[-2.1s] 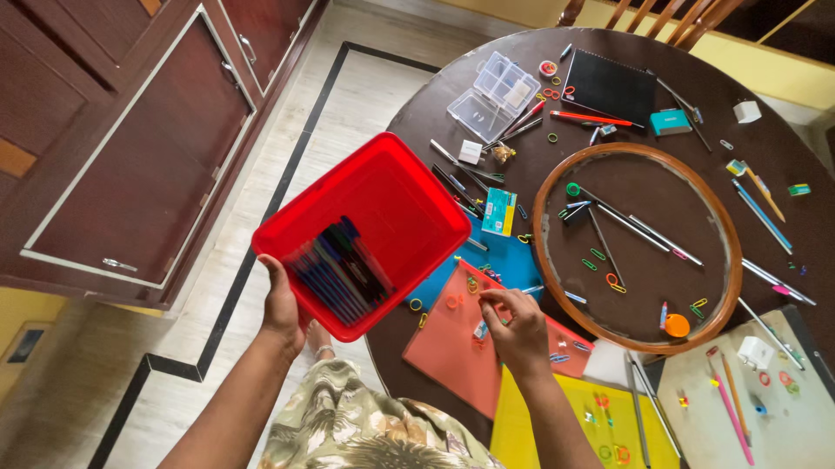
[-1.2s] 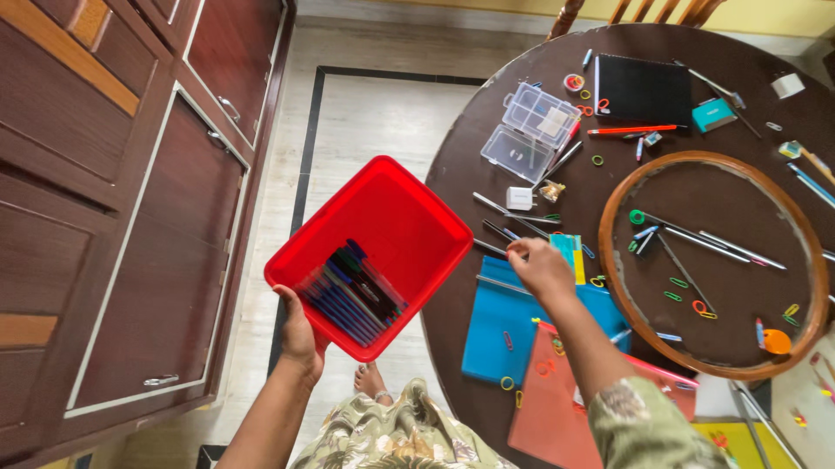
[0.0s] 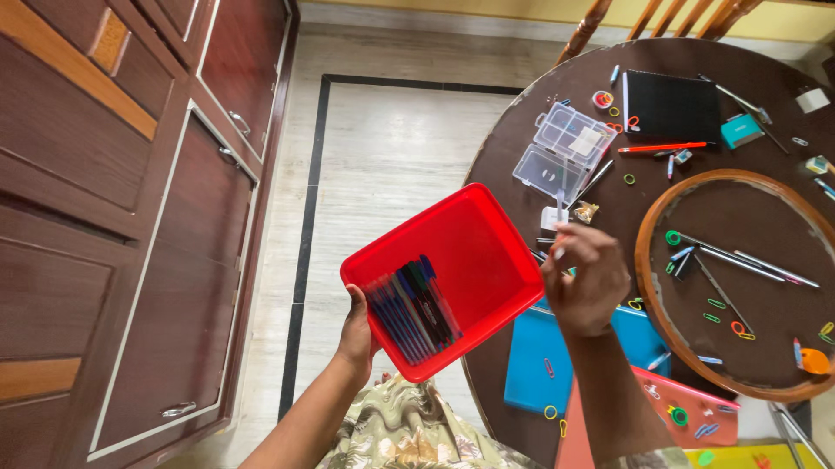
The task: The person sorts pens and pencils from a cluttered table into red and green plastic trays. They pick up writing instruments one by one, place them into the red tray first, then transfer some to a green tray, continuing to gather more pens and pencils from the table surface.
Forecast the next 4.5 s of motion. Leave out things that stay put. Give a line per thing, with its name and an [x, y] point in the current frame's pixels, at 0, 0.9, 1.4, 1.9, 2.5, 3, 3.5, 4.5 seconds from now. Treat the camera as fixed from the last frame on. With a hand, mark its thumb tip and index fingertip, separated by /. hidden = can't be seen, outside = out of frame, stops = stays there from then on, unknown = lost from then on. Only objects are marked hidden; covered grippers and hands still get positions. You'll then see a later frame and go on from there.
red plastic tray: [441, 281] [490, 302] [480, 298] [487, 302] [490, 298] [488, 295] [486, 291] [462, 277]
long clear pen: [561, 208] [482, 248] [471, 247] [477, 247] [482, 243] [477, 243] [477, 242] [455, 237]
left hand: [351, 287]/[395, 290] [388, 296]/[429, 303] [381, 294]/[427, 301] [385, 292]/[433, 301] [388, 290]/[430, 297] [382, 285]/[429, 294] [378, 283]/[421, 287] [371, 277]/[407, 277]
right hand: [549, 246]/[562, 243] [420, 288]/[409, 274] [446, 279]/[435, 264] [440, 271]/[436, 263] [440, 270]/[438, 268] [416, 274]/[415, 273] [409, 280]/[404, 276] [586, 267]/[575, 259]

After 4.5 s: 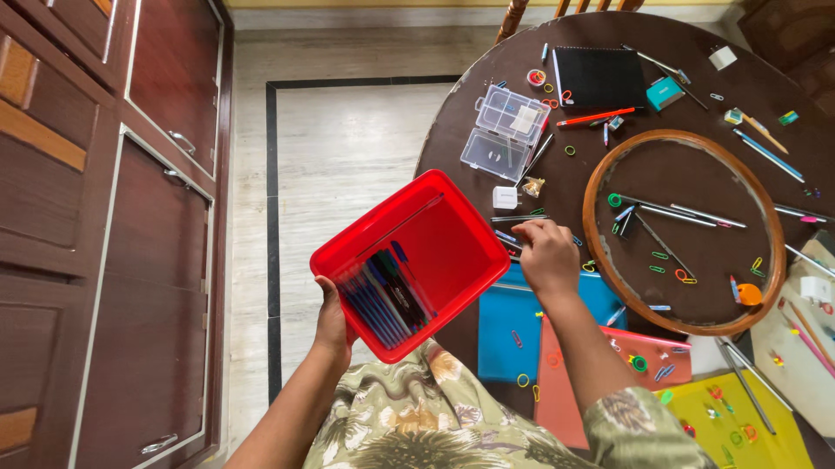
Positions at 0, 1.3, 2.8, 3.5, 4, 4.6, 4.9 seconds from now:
red plastic tray: [411, 264] [434, 270] [422, 260] [414, 254] [379, 246] [381, 248] [391, 249]
long clear pen: [397, 227] [423, 230] [409, 221] [399, 214] [364, 210] [366, 213] [379, 211]
translucent pen with red tip: [517, 218] [566, 202] [426, 261] [420, 273] [395, 263] [397, 265] [406, 267]
left hand: [319, 277]/[359, 273] [340, 273]/[382, 276] [328, 284]/[364, 273] [323, 282]/[365, 273] [294, 289]/[329, 267] [296, 288]/[330, 271] [306, 286]/[338, 270]
right hand: [525, 237]/[515, 231] [567, 206]/[573, 196] [432, 278]/[433, 253] [437, 281]/[429, 263] [501, 282]/[499, 276] [531, 269]/[543, 250] [541, 270]/[569, 252]

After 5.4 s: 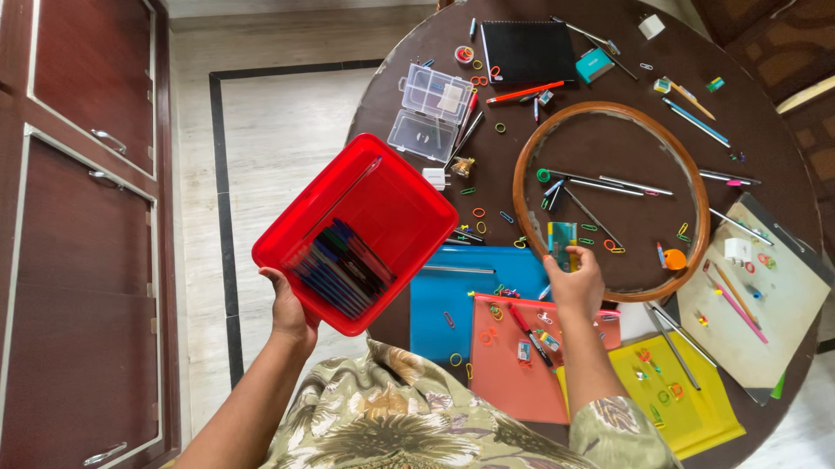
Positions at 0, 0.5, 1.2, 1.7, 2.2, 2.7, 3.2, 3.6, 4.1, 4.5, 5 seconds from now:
red plastic tray: [355, 234] [371, 236] [401, 248] [420, 261] [420, 261] [411, 255] [406, 254] [406, 259] [391, 239] [347, 193] [328, 137]
long clear pen: [344, 195] [361, 199] [394, 209] [409, 220] [410, 219] [401, 212] [395, 213] [400, 217] [377, 197] [335, 151] [322, 94]
translucent pen with red tip: [370, 254] [385, 259] [408, 269] [420, 280] [418, 278] [412, 274] [410, 273] [412, 276] [396, 252] [347, 205] [325, 152]
black marker with red cap: [528, 334] [528, 334] [547, 283] [451, 254] [431, 276] [427, 277] [423, 271] [426, 276] [409, 252] [357, 205] [328, 146]
left hand: [260, 271]/[307, 254] [279, 270]/[319, 252] [311, 268]/[356, 264] [326, 274]/[365, 267] [324, 274]/[369, 271] [313, 272]/[362, 265] [310, 273]/[354, 264] [315, 272]/[358, 260] [299, 246]/[346, 245] [246, 182]/[301, 191] [230, 112]/[287, 139]
right hand: [547, 259]/[570, 252] [575, 251]/[585, 238] [537, 282]/[543, 275] [442, 234]/[443, 213] [423, 259]/[422, 242] [432, 261]/[430, 243] [453, 268]/[448, 253] [475, 264]/[473, 253] [468, 243]/[468, 231] [422, 189]/[423, 176] [392, 141]/[395, 132]

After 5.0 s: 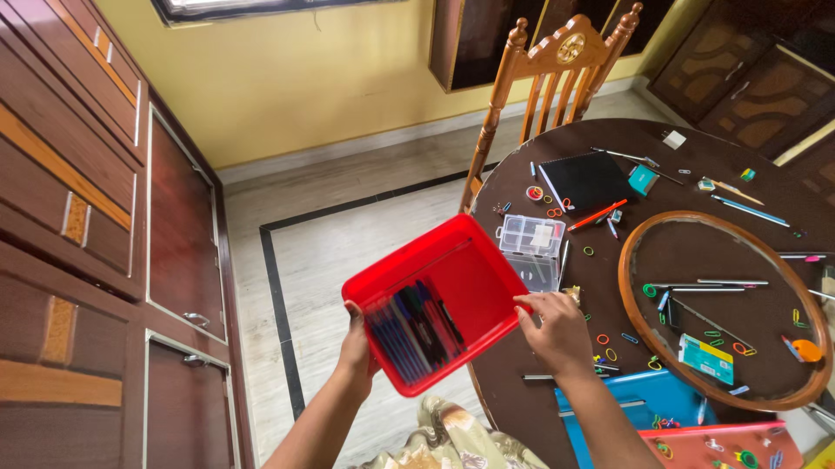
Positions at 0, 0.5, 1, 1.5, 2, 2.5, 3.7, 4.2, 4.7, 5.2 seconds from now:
red plastic tray: [437, 305] [444, 212] [457, 184] [468, 186] [470, 231] [460, 226] [467, 232] [473, 239] [475, 232] [472, 228]
long clear pen: [425, 264] [434, 179] [452, 151] [466, 154] [465, 200] [455, 197] [460, 202] [470, 208] [470, 200] [467, 197]
translucent pen with red tip: [437, 320] [442, 228] [455, 196] [464, 198] [465, 236] [456, 233] [462, 238] [471, 243] [469, 237] [466, 235]
black marker with red cap: [449, 320] [455, 229] [466, 197] [476, 200] [474, 238] [466, 234] [472, 239] [479, 246] [478, 238] [478, 231]
clear plastic compartment box: [530, 251] [530, 251] [523, 262] [574, 245] [652, 245] [634, 214] stops
grey pen with red cap: [548, 238] [548, 238] [548, 238] [548, 238] [548, 238] [544, 236] [550, 239] [506, 209] [485, 212] [486, 203]
left hand: [350, 305]/[390, 310] [363, 203]/[398, 218] [384, 171]/[416, 195] [397, 176]/[427, 197] [408, 208]/[426, 228] [397, 206]/[422, 229] [406, 210]/[427, 230] [416, 212]/[430, 227] [409, 209]/[434, 228] [405, 209]/[434, 231]
right hand: [518, 309]/[518, 298] [542, 259]/[544, 252] [547, 249]/[556, 244] [607, 250]/[608, 249] [663, 282]/[659, 287] [547, 248]/[555, 246] [542, 259]/[549, 267] [508, 217]/[517, 224] [480, 227]/[487, 232] [482, 216]/[490, 215]

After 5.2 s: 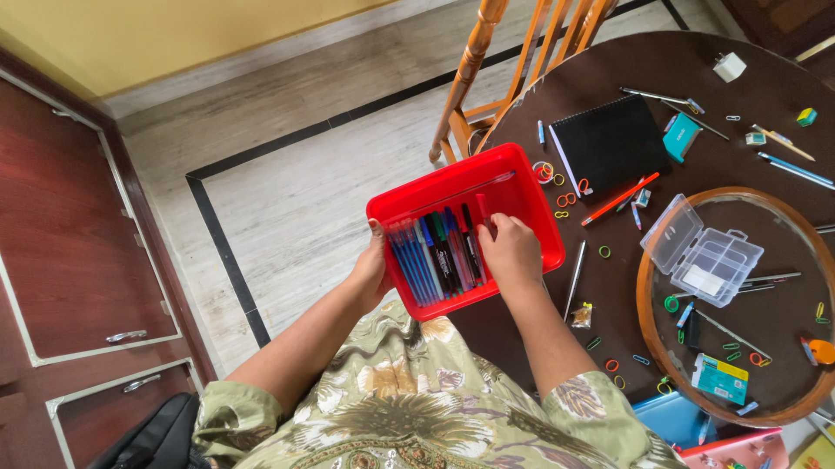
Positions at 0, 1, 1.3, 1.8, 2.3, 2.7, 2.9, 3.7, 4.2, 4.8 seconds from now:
red plastic tray: [466, 232] [382, 216] [393, 220] [442, 236] [471, 240] [489, 244] [489, 242] [497, 241] stops
long clear pen: [459, 194] [371, 180] [381, 184] [433, 201] [460, 204] [478, 209] [478, 206] [486, 204] stops
translucent pen with red tip: [458, 250] [386, 234] [394, 238] [436, 252] [465, 254] [483, 259] [482, 257] hidden hidden hidden
black marker with red cap: [474, 245] [395, 221] [405, 224] [450, 240] [481, 244] [498, 250] [498, 248] [506, 236] stops
grey pen with red cap: [488, 224] [406, 225] [415, 230] [457, 247] [486, 250] [502, 253] [502, 251] hidden hidden hidden
small pink binder clip: hidden [498, 204] hidden hidden hidden [586, 244] [539, 231] [446, 237] [451, 234] [452, 230]
left hand: [372, 221]/[415, 237] [289, 226]/[338, 229] [302, 224]/[349, 231] [356, 223]/[393, 237] [390, 226]/[424, 239] [411, 225]/[435, 245] [411, 221]/[391, 223] [443, 246]/[454, 225] [460, 256]/[460, 219] [453, 242]/[441, 246]
right hand: [481, 227]/[491, 221] [495, 211]/[506, 188] [494, 229]/[492, 187] [542, 254]/[543, 233] [565, 270]/[565, 259] [582, 249]/[585, 243] [538, 235]/[542, 228] [456, 246]/[450, 236] [465, 229]/[458, 229] [466, 234]/[466, 231]

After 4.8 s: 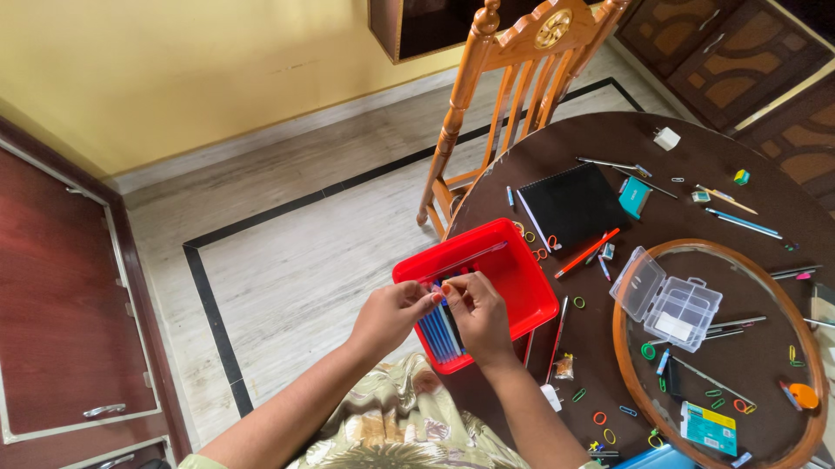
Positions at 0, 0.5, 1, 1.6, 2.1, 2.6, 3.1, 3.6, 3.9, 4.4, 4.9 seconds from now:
small pink binder clip: [436, 289] [431, 280] [432, 298] [433, 303] [436, 313] [516, 298] [512, 311] stops
orange pen: [587, 253] [587, 253] [587, 253] [587, 253] [587, 253] [587, 253] [587, 253] [594, 253] [597, 259] [601, 289] [578, 325]
left hand: [436, 300]/[426, 305] [417, 281]/[430, 294] [426, 305]/[426, 295] [430, 309]/[430, 301] [432, 319]/[425, 316] [427, 308]/[433, 300] [424, 310]/[427, 300] [415, 302]/[418, 293] [410, 305]/[415, 298] [412, 318]/[415, 310] [400, 378]/[407, 364]
right hand: [448, 292]/[448, 289] [434, 301]/[432, 285] [434, 299]/[434, 294] [435, 303]/[440, 299] [441, 313]/[441, 314] [512, 299]/[517, 294] [544, 286]/[556, 278] [567, 271]/[580, 261] [571, 274]/[577, 273] [584, 310]/[593, 303] [563, 357]/[568, 340]

